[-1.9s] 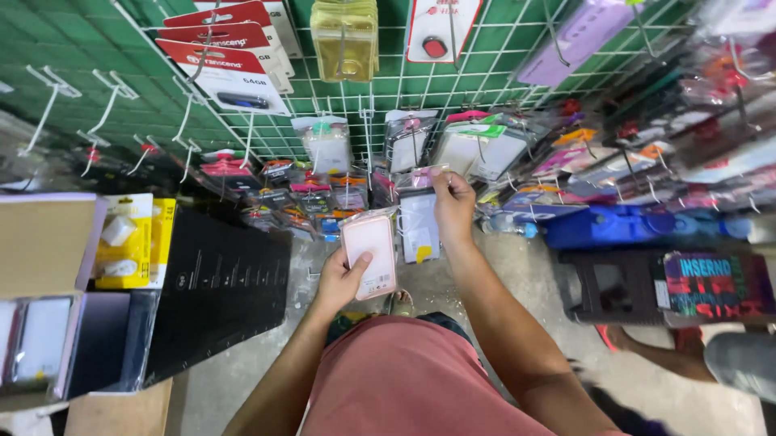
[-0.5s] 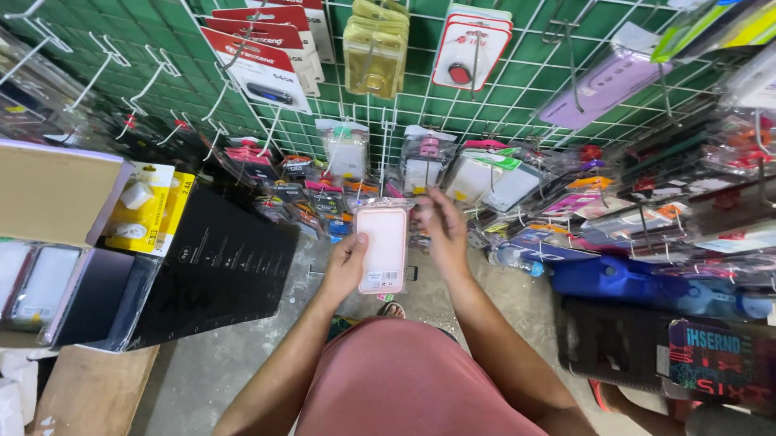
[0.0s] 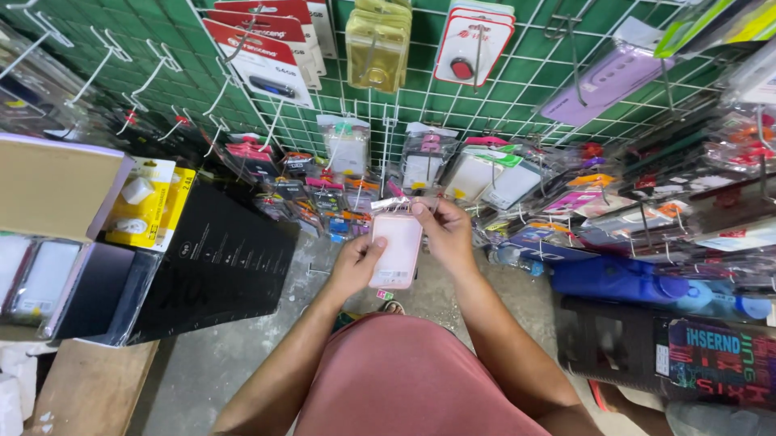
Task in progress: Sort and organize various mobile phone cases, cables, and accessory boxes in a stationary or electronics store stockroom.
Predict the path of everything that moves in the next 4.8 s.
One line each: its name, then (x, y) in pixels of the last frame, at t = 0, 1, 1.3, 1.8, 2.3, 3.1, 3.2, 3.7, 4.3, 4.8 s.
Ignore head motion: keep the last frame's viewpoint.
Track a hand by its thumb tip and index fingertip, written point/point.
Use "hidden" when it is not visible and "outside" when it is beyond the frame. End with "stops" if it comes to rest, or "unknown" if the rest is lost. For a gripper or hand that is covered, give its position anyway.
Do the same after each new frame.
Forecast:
pale pink phone case in plastic sleeve: (395, 248) (325, 205) (324, 197) (340, 164) (346, 149) (324, 154) stops
left hand: (384, 242)/(389, 250) (311, 170)/(315, 176) (314, 164)/(316, 170) (326, 145)/(325, 149) (334, 142)/(333, 136) (326, 245)/(325, 231) (319, 260)/(319, 245) (248, 340)/(249, 328) outside/(101, 433) (39, 401)/(41, 388)
right hand: (417, 207)/(413, 202) (342, 169)/(340, 175) (343, 165)/(342, 171) (362, 145)/(362, 149) (362, 133)/(365, 132) (351, 245)/(356, 216) (346, 263)/(350, 233) (286, 331)/(284, 296) (139, 421)/(130, 394) (90, 368)/(80, 349)

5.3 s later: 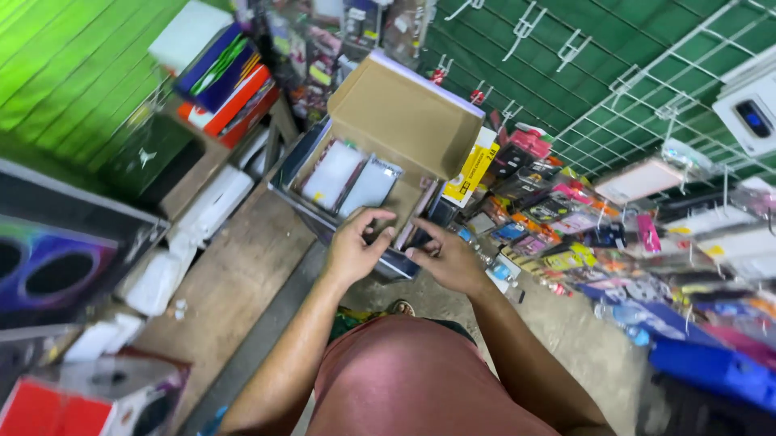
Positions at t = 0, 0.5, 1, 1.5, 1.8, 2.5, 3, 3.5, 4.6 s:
clear pink-edged phone case with yellow sticker: (416, 216) (421, 202) (409, 205) (353, 167) (343, 160) (342, 159) (353, 170) (390, 209) (542, 371)
black-edged phone case in plastic sleeve: (369, 190) (369, 190) (369, 190) (369, 190) (377, 198) (385, 199) (400, 205) (414, 242) (572, 419)
left hand: (392, 231)/(392, 214) (394, 242)/(412, 210) (388, 244)/(405, 197) (340, 184)/(348, 164) (329, 171)/(335, 165) (328, 170)/(334, 171) (339, 181)/(348, 167) (390, 249)/(397, 220) (538, 408)/(545, 387)
right hand: (410, 256)/(414, 220) (404, 242)/(411, 218) (405, 235)/(421, 212) (388, 223)/(396, 208) (372, 212)/(395, 203) (389, 206)/(403, 197) (418, 216)/(427, 203) (424, 255)/(436, 242) (617, 401)/(620, 403)

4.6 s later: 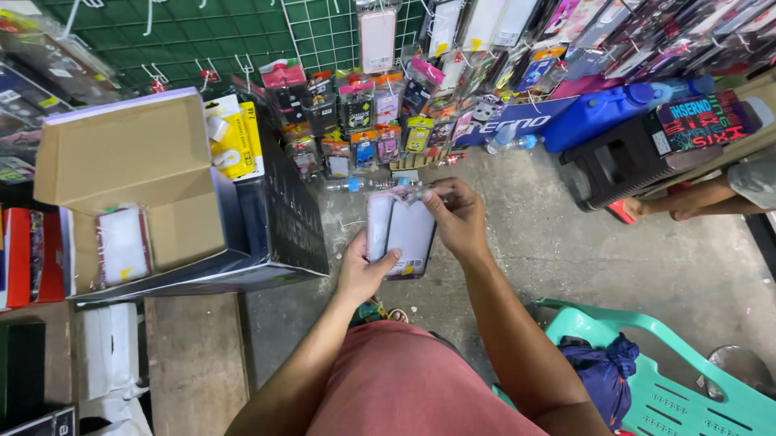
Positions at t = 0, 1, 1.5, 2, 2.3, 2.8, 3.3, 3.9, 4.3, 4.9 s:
clear pink-edged phone case with yellow sticker: (378, 225) (400, 144) (394, 105) (401, 99) (404, 94) (407, 96) (411, 97) (386, 81) (374, 79) (363, 49)
black-edged phone case in plastic sleeve: (411, 236) (442, 108) (459, 57) (458, 58) (445, 43) (434, 37) stops
left hand: (398, 252)/(392, 233) (409, 157)/(409, 142) (404, 95)/(404, 91) (414, 85)/(411, 85) (416, 79)/(413, 77) (409, 79)/(411, 75) (404, 79)/(413, 81) (369, 57)/(369, 61) (357, 48)/(358, 53) (349, 27)/(348, 36)
right hand: (425, 195)/(430, 194) (465, 59)/(462, 64) (475, 1)/(469, 9) (463, 3)/(456, 11) (455, 0)/(450, 8) (460, 4)/(456, 9) (443, 11)/outside (390, 13)/(390, 12) (378, 11)/(379, 10) outside

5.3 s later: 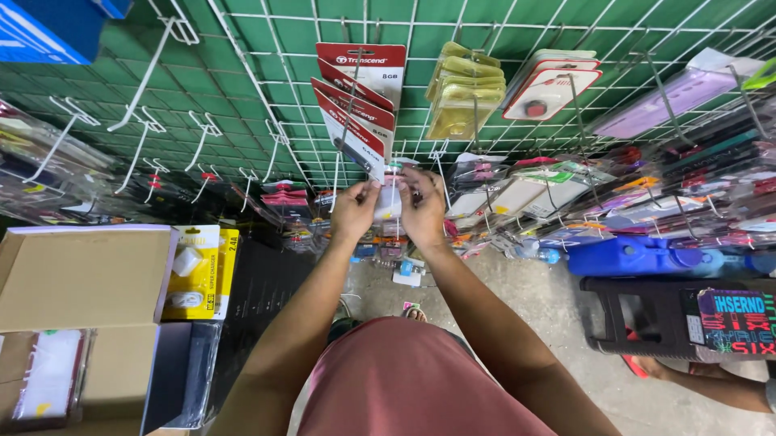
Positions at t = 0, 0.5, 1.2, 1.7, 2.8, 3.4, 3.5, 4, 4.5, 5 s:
maroon-edged phone case in plastic sleeve: (51, 374) (51, 374) (51, 374) (51, 374) (51, 374) (51, 374) (51, 374) (51, 374) (71, 373) (80, 366)
left hand: (378, 186)/(374, 186) (377, 234)/(370, 215) (381, 300)/(382, 288) (323, 376)/(326, 362) outside outside outside outside (10, 432)/(36, 389) outside/(12, 397)
right hand: (403, 185)/(406, 171) (421, 255)/(424, 207) (425, 291)/(422, 259) (371, 363)/(370, 335) outside outside outside outside (83, 405)/(99, 373) (82, 378)/(131, 333)

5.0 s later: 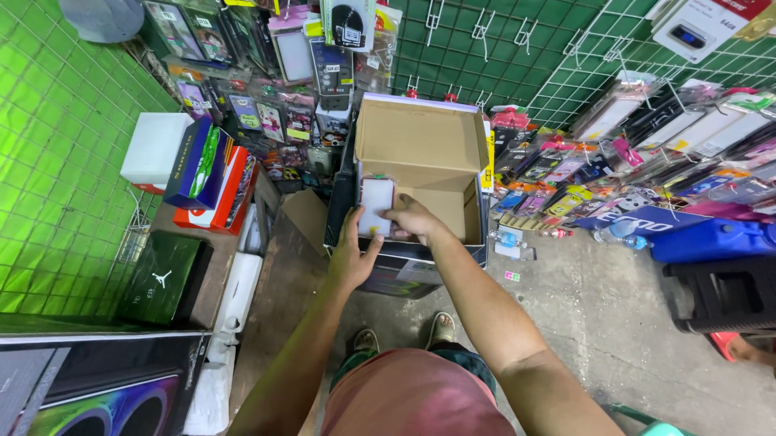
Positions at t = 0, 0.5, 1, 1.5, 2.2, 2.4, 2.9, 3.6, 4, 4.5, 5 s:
maroon-edged phone case in plastic sleeve: (376, 207) (376, 207) (405, 197) (455, 233) (544, 287) (585, 303) (689, 348) (682, 316) (655, 262) (708, 186) (729, 195)
white phone case with black lettering: hidden hidden hidden (424, 212) (513, 259) (554, 276) (637, 300) (695, 270) (715, 217) (768, 179) outside
left hand: (381, 236)/(361, 205) (382, 238)/(361, 209) (385, 242)/(363, 213) (428, 244)/(431, 229) (523, 295)/(512, 260) (564, 313)/(550, 275) (637, 309)/(632, 294) (685, 264)/(685, 264) (690, 213)/(689, 215) (723, 175)/(717, 163) (762, 177)/(751, 172)
right hand: (382, 214)/(399, 196) (379, 216)/(386, 211) (416, 207)/(418, 199) (461, 252)/(464, 232) (594, 249)/(586, 248) (636, 263)/(628, 261) (738, 303)/(730, 303) (719, 249)/(722, 240) (745, 226)/(758, 198) (773, 186)/(770, 183) outside

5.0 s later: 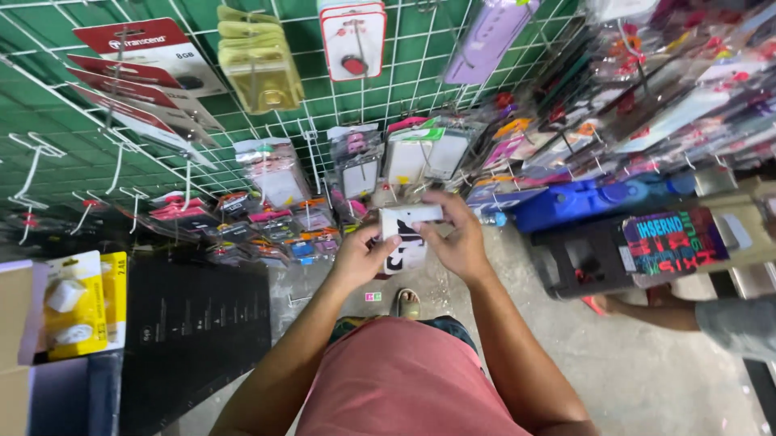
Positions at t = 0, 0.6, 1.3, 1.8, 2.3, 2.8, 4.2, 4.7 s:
maroon-edged phone case in plastic sleeve: (383, 260) (412, 246) (412, 241) (409, 233) (408, 228) (396, 225) (414, 237) (397, 228)
white phone case with black lettering: (409, 240) (440, 216) (427, 219) (431, 214) (433, 202) (429, 201) (417, 158) (417, 158)
left hand: (398, 240)/(398, 230) (424, 226)/(416, 224) (419, 212)/(418, 207) (415, 202)/(416, 205) (409, 196)/(407, 210) (398, 214)/(397, 219) (411, 238)/(402, 245) (395, 260)/(376, 232)
right hand: (417, 223)/(426, 198) (446, 176)/(442, 185) (440, 194)/(435, 179) (442, 180)/(447, 179) (439, 165)/(445, 166) (436, 160)/(443, 161) (420, 205)/(420, 197) (402, 176)/(405, 173)

